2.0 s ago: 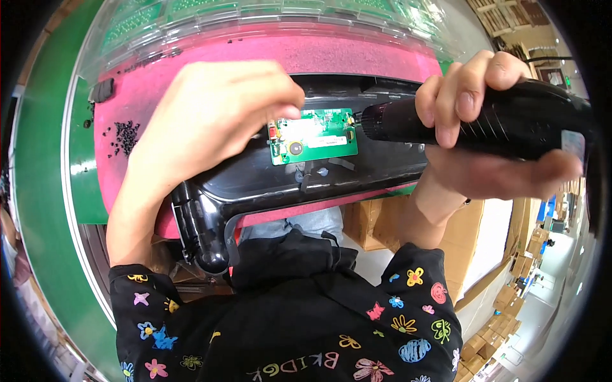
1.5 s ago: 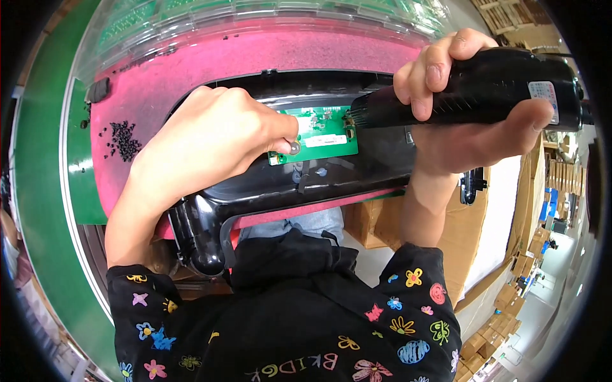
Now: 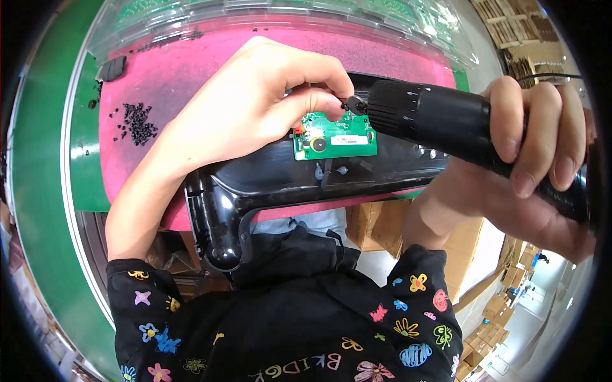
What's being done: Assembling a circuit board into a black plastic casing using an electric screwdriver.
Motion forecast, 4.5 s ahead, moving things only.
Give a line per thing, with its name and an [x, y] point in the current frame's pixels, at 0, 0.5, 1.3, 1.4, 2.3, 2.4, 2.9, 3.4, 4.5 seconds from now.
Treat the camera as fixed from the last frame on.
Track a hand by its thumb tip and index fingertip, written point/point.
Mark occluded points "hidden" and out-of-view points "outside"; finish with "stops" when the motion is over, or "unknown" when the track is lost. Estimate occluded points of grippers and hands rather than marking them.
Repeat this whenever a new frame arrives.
black electric screwdriver: [469, 129] [448, 91] [436, 86] [444, 106] [450, 157] [449, 154] [431, 146] [473, 170] [482, 145]
left hand: [328, 103]/[340, 92] [291, 65]/[273, 55] [290, 98]/[285, 82] [297, 108]/[292, 90] [309, 51]/[317, 41] [308, 51]/[319, 39] [316, 74]/[316, 57] [326, 132]/[329, 115] [307, 137]/[332, 96]
right hand: [583, 245]/[582, 142] [550, 165]/[440, 39] [535, 132]/[412, 30] [569, 188]/[500, 65] [526, 273]/[483, 123] [515, 280]/[454, 119] [496, 293]/[405, 116] [543, 300]/[559, 183] [545, 192]/[501, 106]

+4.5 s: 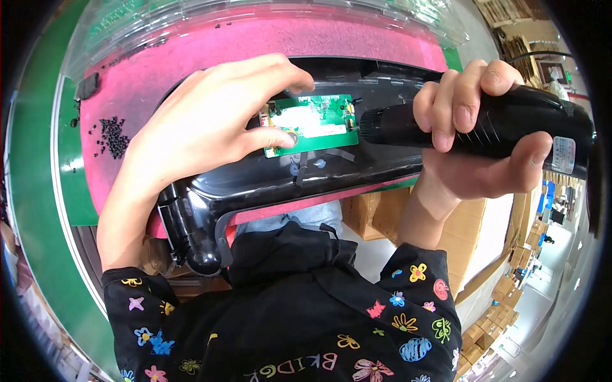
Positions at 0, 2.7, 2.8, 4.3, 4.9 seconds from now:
black electric screwdriver: [473, 124] [414, 29] stops
black plastic casing: [316, 164] hidden [34, 287] hidden hidden
green circuit board: [310, 125] [31, 279] [49, 284] hidden hidden
white foam wrapping sheet: hidden [526, 178] [526, 178] [495, 202] [510, 202]
left hand: [277, 132]/[299, 85] [78, 315]/[64, 287] [64, 296]/[53, 272] unknown
right hand: [552, 178]/[491, 75] [531, 329]/[551, 308] unknown

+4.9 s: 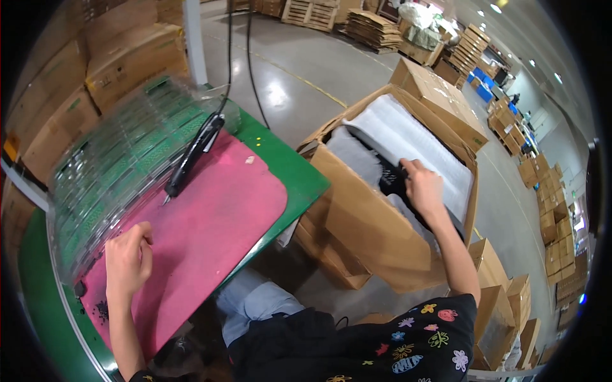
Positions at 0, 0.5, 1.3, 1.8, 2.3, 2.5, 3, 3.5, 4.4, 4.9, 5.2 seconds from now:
black plastic casing: [392, 180] [475, 136] [187, 221] [177, 252] [180, 252] [183, 260] stops
green circuit board: hidden hidden hidden hidden [79, 135] [67, 161] [116, 238] [181, 283] [172, 250] stops
white foam wrapping sheet: [354, 158] [431, 144] [368, 128] stops
left hand: [143, 243]/[149, 232] [130, 241]/[122, 218] [129, 243]/[115, 215] [145, 246]/[134, 244] [146, 249]/[137, 246] [141, 249]/[125, 240] [128, 261]/[101, 230] [174, 310]/[162, 274] [168, 286]/[154, 250] [167, 285]/[152, 249] [171, 279]/[154, 246]
right hand: [411, 182]/[404, 165] [493, 128]/[490, 107] [200, 160]/[191, 156] [102, 152]/[96, 143] [98, 142]/[90, 130] [83, 145]/[71, 141] [137, 202]/[120, 192] [218, 270]/[204, 248] [208, 247]/[182, 219] [211, 246]/[182, 221] [216, 241]/[183, 214]

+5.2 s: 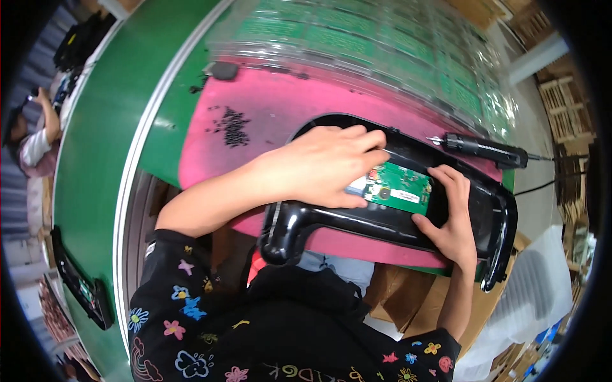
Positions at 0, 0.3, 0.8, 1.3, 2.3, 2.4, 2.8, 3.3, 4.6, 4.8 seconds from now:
black electric screwdriver: [485, 150] [485, 150] [491, 130] [521, 169] [530, 227] [530, 222] [531, 211] [531, 200] [523, 209] [510, 232]
bunch of small black screws: hidden hidden [242, 125] [379, 128] [407, 177] [406, 176] [405, 182] hidden hidden [404, 198]
left hand: [355, 197]/[381, 153] [294, 132]/[299, 112] [233, 126]/[240, 117] [361, 125]/[370, 114] [386, 173]/[392, 163] [386, 177]/[393, 165] [390, 174]/[398, 164] [384, 158]/[378, 155] [377, 182]/[386, 178] [384, 191]/[392, 180]
right hand: [419, 218]/[433, 171] [490, 184]/[508, 155] [524, 115]/[530, 120] [560, 155]/[537, 127] unknown

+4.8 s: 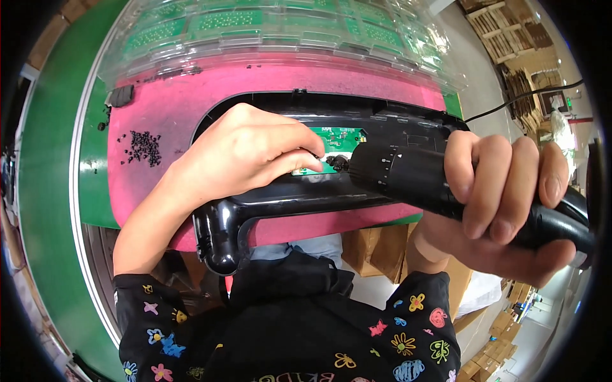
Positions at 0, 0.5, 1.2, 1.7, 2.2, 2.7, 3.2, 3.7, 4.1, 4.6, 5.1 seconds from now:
black electric screwdriver: [469, 191] [464, 193] [464, 196] [477, 192] [465, 182] [422, 103] [403, 79] [444, 141] [445, 158] [418, 154] [445, 171]
bunch of small black screws: [335, 162] [324, 164] [323, 165] [335, 163] [326, 154] [319, 149] [313, 145] [307, 141] [309, 147] [311, 154] [313, 161]
left hand: [310, 162]/[314, 147] [308, 172]/[311, 151] [306, 168]/[314, 151] [307, 158]/[318, 150] [300, 150]/[310, 142] [285, 122]/[278, 119] [283, 130]/[278, 125] [297, 143]/[300, 133] [293, 151]/[298, 145] [290, 122]/[289, 121] [293, 157]/[295, 140]
right hand: [558, 282]/[555, 192] [550, 295]/[548, 194] [552, 297]/[547, 190] [559, 276]/[556, 197] [553, 272]/[534, 162] [441, 83]/[383, 65] [354, 73]/[326, 59] [549, 165]/[488, 99] [534, 217]/[467, 123] [380, 189]/[356, 119] [520, 233]/[444, 121]

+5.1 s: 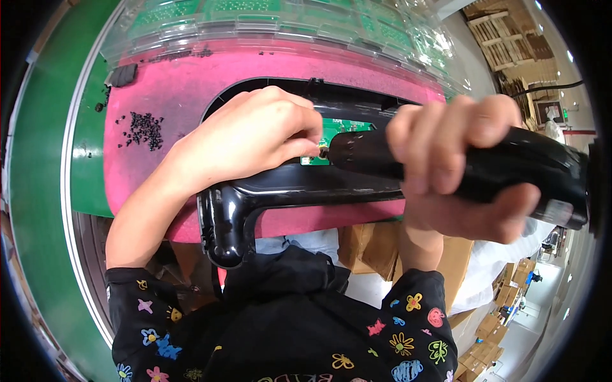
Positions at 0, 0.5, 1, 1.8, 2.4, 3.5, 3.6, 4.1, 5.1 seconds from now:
black electric screwdriver: [459, 164] [474, 184] [478, 150] [479, 147] [477, 150] [406, 70] stops
black plastic casing: [335, 178] [335, 178] [335, 178] [335, 178] [335, 178] [332, 179] [451, 151] hidden hidden
green circuit board: [334, 137] [334, 137] [334, 137] [334, 137] [334, 137] [316, 168] [261, 175] [11, 226] hidden
white foam wrapping sheet: [502, 253] [502, 253] [502, 253] [502, 253] [502, 253] [502, 253] [502, 253] [502, 253] [499, 197]
bunch of small black screws: [322, 152] [335, 167] hidden hidden hidden hidden hidden hidden hidden
left hand: [302, 147]/[305, 130] [318, 169]/[319, 149] [301, 157]/[316, 116] [295, 160]/[312, 120] [295, 161]/[314, 123] [275, 136]/[268, 121] [251, 152]/[247, 130] [40, 272]/[37, 252] [55, 136]/[45, 115]
right hand: [535, 215]/[471, 115] [557, 250]/[540, 172] [505, 154]/[469, 118] [476, 154]/[450, 113] [503, 153]/[469, 124] [478, 199]/[512, 157] outside [489, 334]/[502, 348] [470, 232]/[472, 223]

